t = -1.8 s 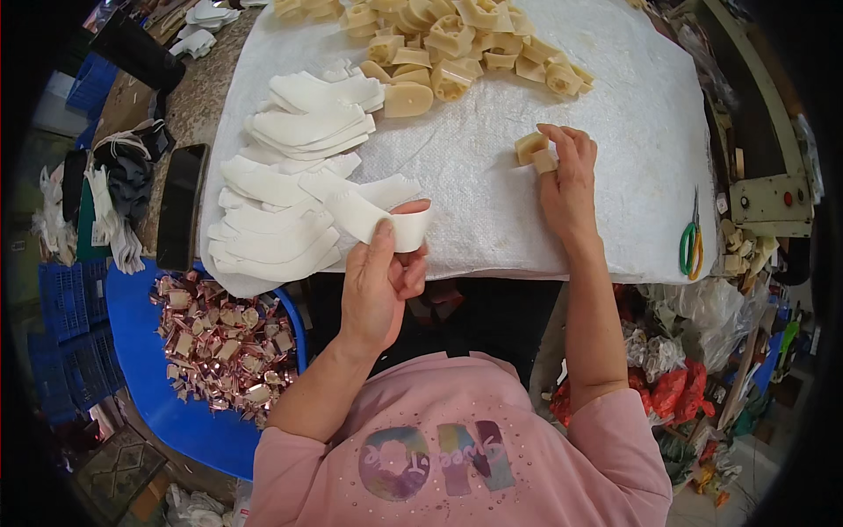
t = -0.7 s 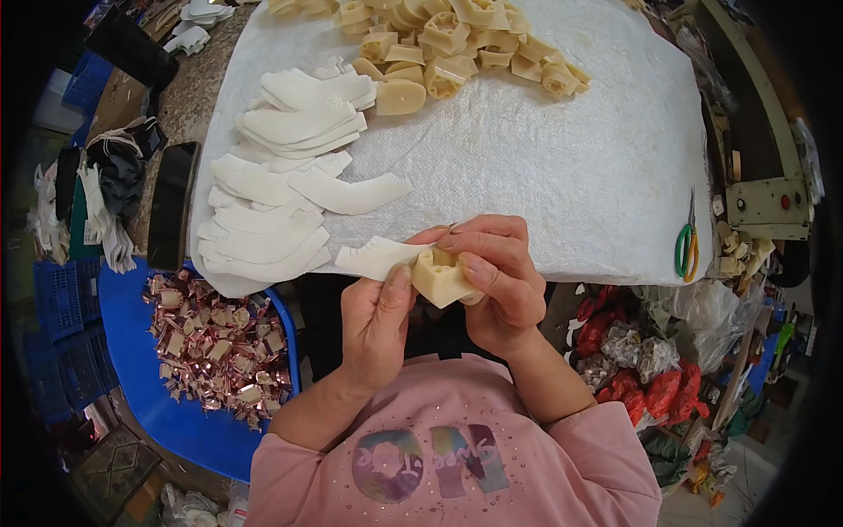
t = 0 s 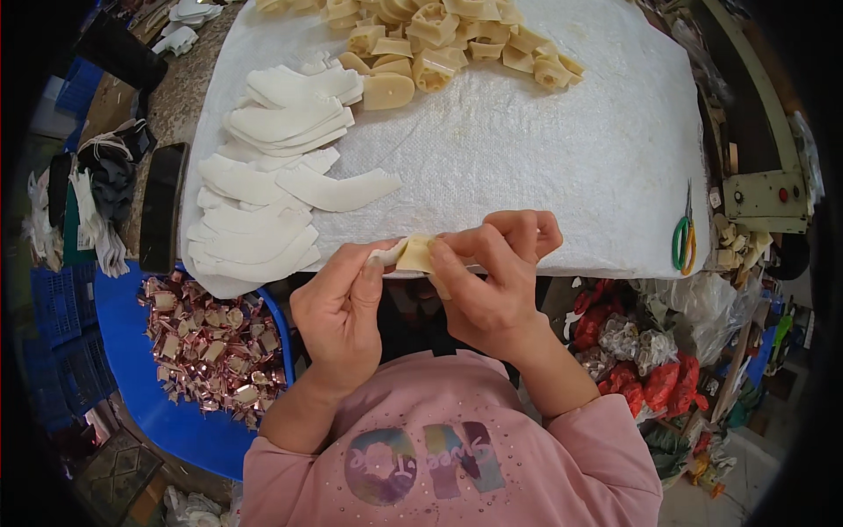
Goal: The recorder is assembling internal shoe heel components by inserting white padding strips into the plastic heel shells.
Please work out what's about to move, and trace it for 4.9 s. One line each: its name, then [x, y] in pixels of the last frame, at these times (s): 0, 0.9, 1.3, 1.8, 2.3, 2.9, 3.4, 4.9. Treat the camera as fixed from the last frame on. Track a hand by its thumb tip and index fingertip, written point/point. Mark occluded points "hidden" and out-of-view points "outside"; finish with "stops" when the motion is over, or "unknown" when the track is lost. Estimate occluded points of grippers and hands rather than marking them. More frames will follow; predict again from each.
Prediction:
beige plastic heel shell: [416, 254] [430, 286] [433, 292] [407, 275] [438, 281] [436, 304] [419, 267] [429, 284]
white strip with pink foil backing: [386, 257] [422, 292] [425, 294] [421, 249] [440, 270] [451, 295] [430, 274] [412, 274]
left hand: [373, 259]/[388, 242] [432, 295]/[420, 280] [435, 288]/[424, 292] [405, 291]/[399, 295] [422, 297]/[425, 302] [425, 306]/[419, 314] [418, 268]/[407, 258] [420, 278]/[441, 230]
right hand: [446, 272]/[437, 253] [442, 295]/[433, 283] [437, 301]/[428, 285] [454, 280]/[448, 259] [475, 277]/[443, 264] [450, 288]/[435, 255] [464, 247]/[440, 219] [433, 305]/[432, 251]

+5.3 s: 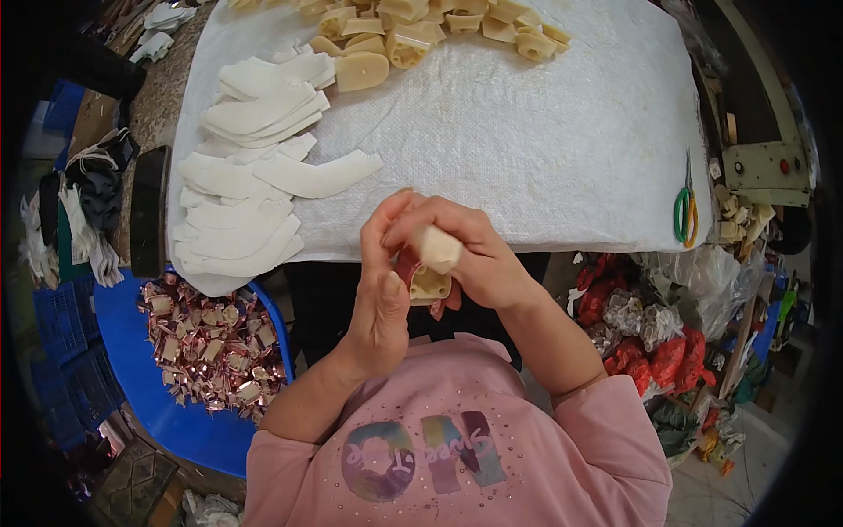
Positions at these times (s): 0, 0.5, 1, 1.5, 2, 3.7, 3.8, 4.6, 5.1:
beige plastic heel shell: [429, 281] [403, 265] [401, 248] [403, 250] [401, 250] [414, 265] [416, 265] [417, 240] [372, 241]
white strip with pink foil backing: [414, 271] [399, 249] [384, 235] [394, 242] [387, 242] [412, 243] [413, 242] [423, 213] [383, 220]
left hand: [385, 275]/[404, 194] [376, 249]/[370, 201] [324, 241]/[381, 175] [400, 298]/[372, 178] [365, 264]/[406, 196] [432, 268]/[403, 245] [434, 266]/[402, 243] [425, 237]/[407, 200] [390, 241]/[354, 202]
right hand: [413, 246]/[394, 249] [416, 276]/[385, 232] [428, 254]/[395, 210] [407, 254]/[408, 230] [393, 270]/[398, 219] [437, 234]/[423, 235] [439, 236]/[420, 235] [431, 224]/[411, 204] [400, 231]/[386, 209]

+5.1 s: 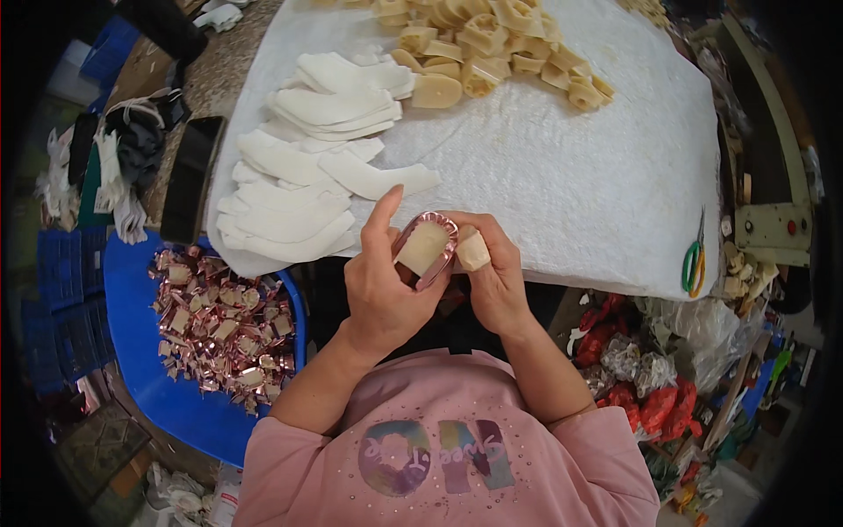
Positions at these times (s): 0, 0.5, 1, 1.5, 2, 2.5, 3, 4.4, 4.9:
beige plastic heel shell: [424, 248] [159, 326] hidden hidden hidden hidden hidden hidden hidden
white strip with pink foil backing: [437, 231] [161, 316] hidden hidden hidden hidden hidden hidden hidden
white strip with pink foil backing: [377, 180] [373, 180] [421, 181] [417, 208] [414, 213] [419, 217] [427, 227] [424, 249] [434, 254]
beige plastic heel shell: hidden hidden hidden hidden [546, 149] [574, 185] [523, 259] [446, 246] [450, 255]
beige plastic heel shell: hidden hidden hidden hidden [532, 119] [538, 147] stops
beige plastic heel shell: hidden hidden hidden hidden [527, 137] [540, 188] stops
beige plastic heel shell: hidden hidden hidden hidden [541, 148] [554, 203] stops
left hand: [439, 251]/[416, 209] [171, 313]/[144, 313] [377, 257]/[376, 221] [407, 206]/[434, 193] [405, 210]/[432, 201] [406, 211]/[433, 200] [410, 226]/[436, 208] [422, 249]/[425, 242] [432, 262]/[437, 242]
right hand: [452, 244]/[440, 221] [415, 200]/[410, 168] [452, 213]/[447, 189] [463, 75]/[499, 73] [544, 164]/[556, 139] [579, 206]/[581, 168] [526, 267]/[552, 239] [472, 274]/[465, 265] [468, 265]/[460, 256]

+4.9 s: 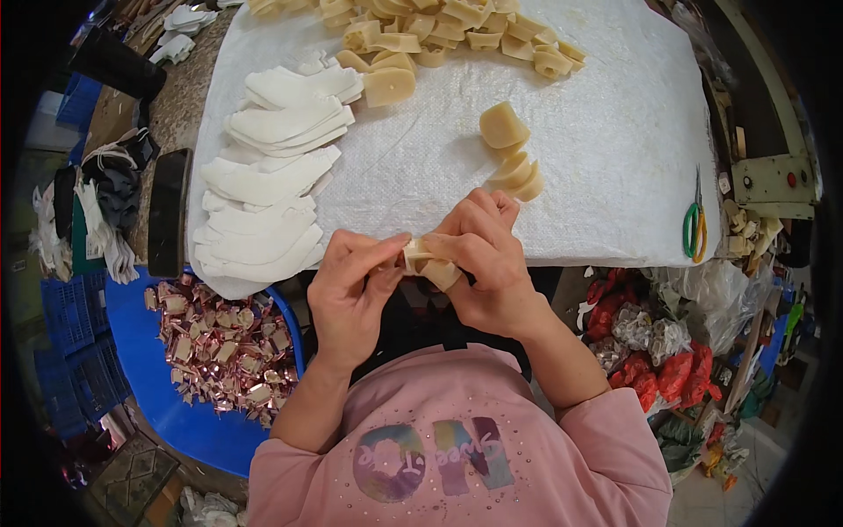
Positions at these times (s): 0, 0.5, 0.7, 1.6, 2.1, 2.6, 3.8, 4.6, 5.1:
white strip with pink foil backing: [402, 257] [415, 273] [407, 276] [443, 257] [449, 284] [433, 277] [426, 252] [424, 282] [406, 255]
beige plastic heel shell: [419, 256] [425, 272] [420, 266] [439, 272] [434, 292] [422, 267] [445, 253] [442, 294] [418, 270]
left hand: [400, 266]/[404, 244] [433, 277]/[413, 278] [419, 274]/[407, 275] [427, 287]/[427, 286] [425, 295]/[413, 302] [419, 270]/[405, 256] [432, 301]/[428, 261] [423, 295]/[433, 228] [408, 255]/[398, 207]
right hand: [442, 262]/[428, 255] [441, 293]/[425, 286] [439, 280]/[425, 266] [472, 271]/[447, 254] [443, 277]/[430, 256] [451, 246]/[429, 218] [446, 272]/[442, 222] [421, 270]/[415, 275] [430, 272]/[401, 238]

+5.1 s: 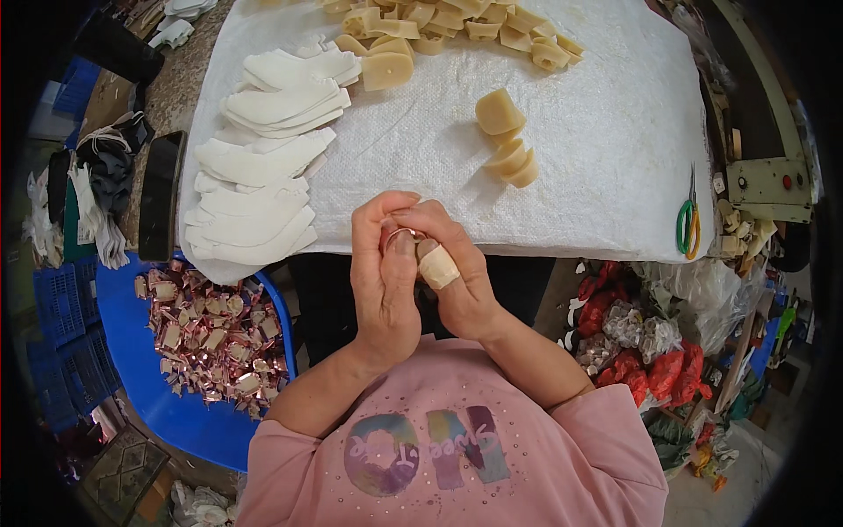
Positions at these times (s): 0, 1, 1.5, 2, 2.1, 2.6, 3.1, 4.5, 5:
white strip with pink foil backing: [399, 237] [410, 260] [432, 226] [425, 215] [424, 214] [343, 217] [151, 343] hidden hidden
beige plastic heel shell: [411, 253] [421, 239] [425, 249] [414, 240] [414, 239] [332, 237] [159, 349] hidden hidden
white strip with pink foil backing: hidden hidden hidden hidden hidden [250, 249] [262, 248] [340, 239] [461, 206]
left hand: [402, 237]/[392, 189] [436, 265]/[417, 208] [441, 259]/[415, 214] [442, 240]/[397, 215] [442, 237]/[398, 214] [349, 240]/[309, 216] [156, 344]/[133, 348] [363, 262]/[357, 201] [476, 208]/[505, 184]
right hand: [424, 254]/[395, 219] [448, 211]/[435, 214] [449, 214]/[427, 216] [450, 207]/[416, 204] [449, 207]/[414, 202] [424, 180]/[399, 161] [331, 223]/[308, 200] [378, 233]/[362, 212] [506, 180]/[519, 156]

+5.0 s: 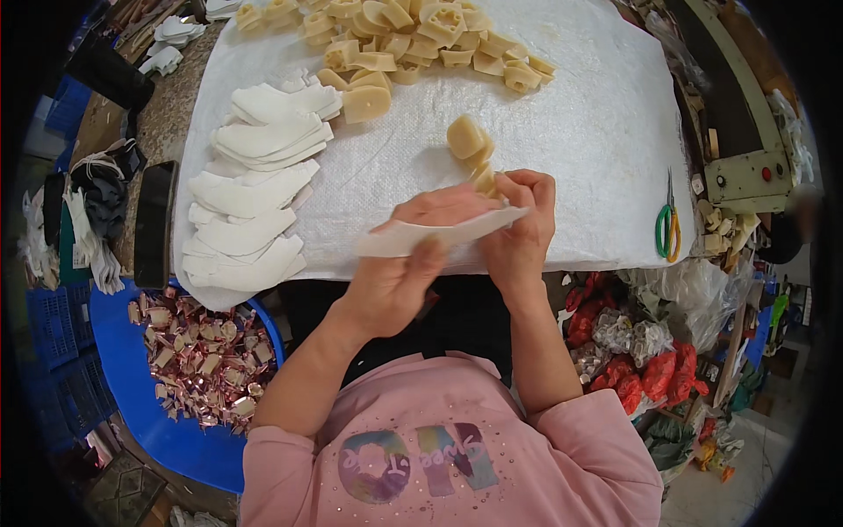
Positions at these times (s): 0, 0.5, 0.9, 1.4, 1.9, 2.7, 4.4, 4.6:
beige plastic heel shell: [466, 137] [438, 138] [399, 130] stops
beige plastic heel shell: [493, 192] [490, 195] [487, 197] [446, 280] [400, 287] [391, 257] [386, 281] [401, 291]
white strip with pink foil backing: [435, 235] [494, 219] [387, 188] [351, 243] [342, 266] [363, 261] [402, 252] [418, 261]
left hand: [449, 235]/[477, 209] [456, 211]/[473, 171] [402, 198]/[415, 170] [351, 241]/[381, 221] [359, 271]/[389, 243] [352, 266]/[362, 253] [379, 293]/[376, 293] [394, 299]/[393, 297]
right hand: [481, 203]/[492, 180] [491, 215]/[494, 195] [497, 218]/[489, 176] [451, 285]/[465, 249] [419, 279]/[417, 272] [425, 273]/[413, 265] [433, 263]/[418, 256] [457, 259]/[431, 252]

